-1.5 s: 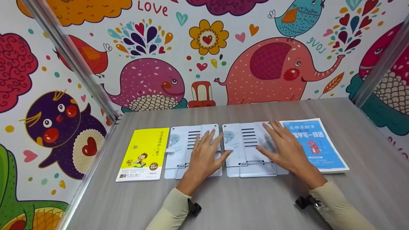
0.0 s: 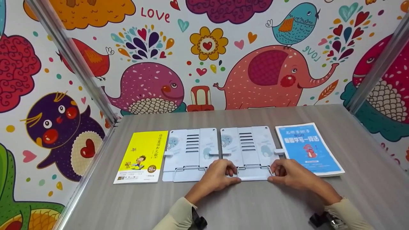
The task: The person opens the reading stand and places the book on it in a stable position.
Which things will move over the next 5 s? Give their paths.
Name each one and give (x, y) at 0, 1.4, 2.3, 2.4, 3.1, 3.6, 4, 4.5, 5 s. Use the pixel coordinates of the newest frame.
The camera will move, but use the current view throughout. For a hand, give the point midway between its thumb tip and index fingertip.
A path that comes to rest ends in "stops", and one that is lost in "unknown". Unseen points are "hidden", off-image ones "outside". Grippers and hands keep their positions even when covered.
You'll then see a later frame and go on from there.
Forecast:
pale blue metal reading stand: (249, 150) (249, 150) (249, 150) (249, 150) (250, 146) (251, 145) stops
left hand: (238, 181) (236, 169) (223, 147) (224, 148) (223, 145) (224, 141) (224, 136) stops
right hand: (270, 181) (275, 157) (274, 149) (274, 149) (277, 145) (278, 144) (279, 139) (281, 144) (282, 150)

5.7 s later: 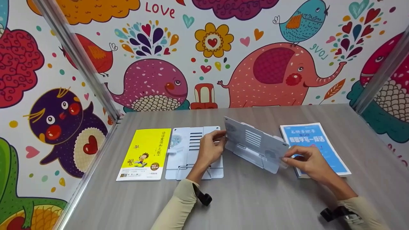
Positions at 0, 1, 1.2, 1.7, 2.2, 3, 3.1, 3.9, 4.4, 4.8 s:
pale blue metal reading stand: (252, 142) (246, 148) (248, 148) (246, 146) (243, 143) (243, 136) (244, 136) (255, 138) stops
left hand: (226, 138) (224, 123) (243, 134) (262, 161) (246, 147) (240, 136) (242, 136) (259, 145) (240, 136) (242, 138)
right hand: (283, 162) (266, 173) (268, 166) (265, 159) (263, 157) (258, 155) (257, 155) (255, 158) (245, 159) (239, 158)

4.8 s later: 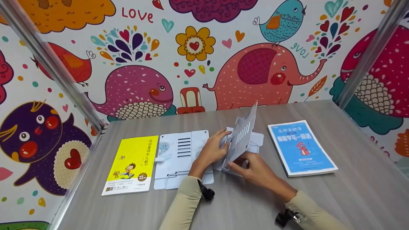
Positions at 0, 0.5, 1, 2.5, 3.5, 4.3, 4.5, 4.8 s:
pale blue metal reading stand: (240, 141) (240, 140) (242, 140) (247, 135) (248, 135) (246, 135) stops
left hand: (230, 140) (229, 140) (231, 141) (225, 153) (229, 159) (231, 164) (232, 163) (233, 162)
right hand: (228, 161) (229, 161) (237, 166) (268, 157) (277, 143) (275, 141) stops

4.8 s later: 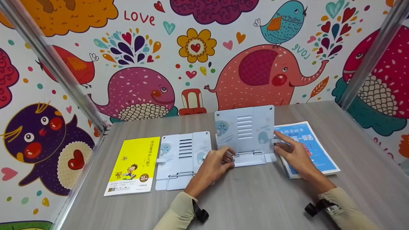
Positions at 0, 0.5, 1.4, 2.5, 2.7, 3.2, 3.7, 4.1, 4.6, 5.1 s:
blue paperback book: (303, 148) (303, 148) (303, 149) (301, 149) (303, 149) (305, 146) (305, 140) (293, 139) (278, 138) (272, 130)
left hand: (235, 163) (234, 159) (234, 159) (285, 167) (287, 162) (289, 157) (289, 156) (275, 161) (256, 156) (245, 143)
right hand: (274, 142) (273, 140) (309, 141) (307, 142) (308, 141) (310, 139) (314, 131) (310, 128) (300, 131) (294, 129)

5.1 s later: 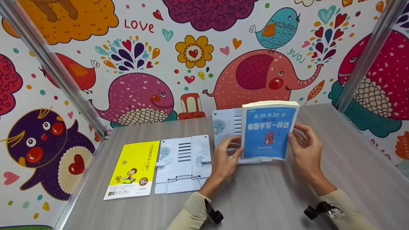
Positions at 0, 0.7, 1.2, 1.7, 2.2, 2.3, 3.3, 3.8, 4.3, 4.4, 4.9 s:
blue paperback book: (268, 132) (249, 120) (247, 127) (247, 131) stops
left hand: (243, 145) (227, 133) (226, 138) (226, 141) (225, 141) (224, 141) (224, 140) (220, 142) stops
right hand: (290, 131) (272, 119) (268, 125) (267, 131) (264, 131) (264, 131) (266, 130) stops

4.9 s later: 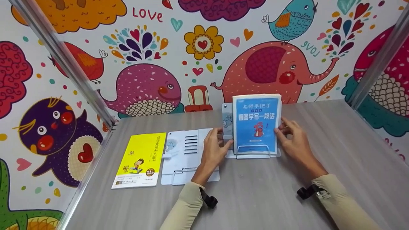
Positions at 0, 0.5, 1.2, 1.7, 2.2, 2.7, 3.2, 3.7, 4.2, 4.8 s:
left hand: (228, 138) (215, 144) (184, 168) (178, 178) (175, 184) (175, 185) (174, 186) (175, 186) (175, 165) (168, 152)
right hand: (277, 125) (276, 123) (209, 168) (204, 177) (204, 182) (205, 186) (205, 186) (204, 186) (203, 172) (216, 157)

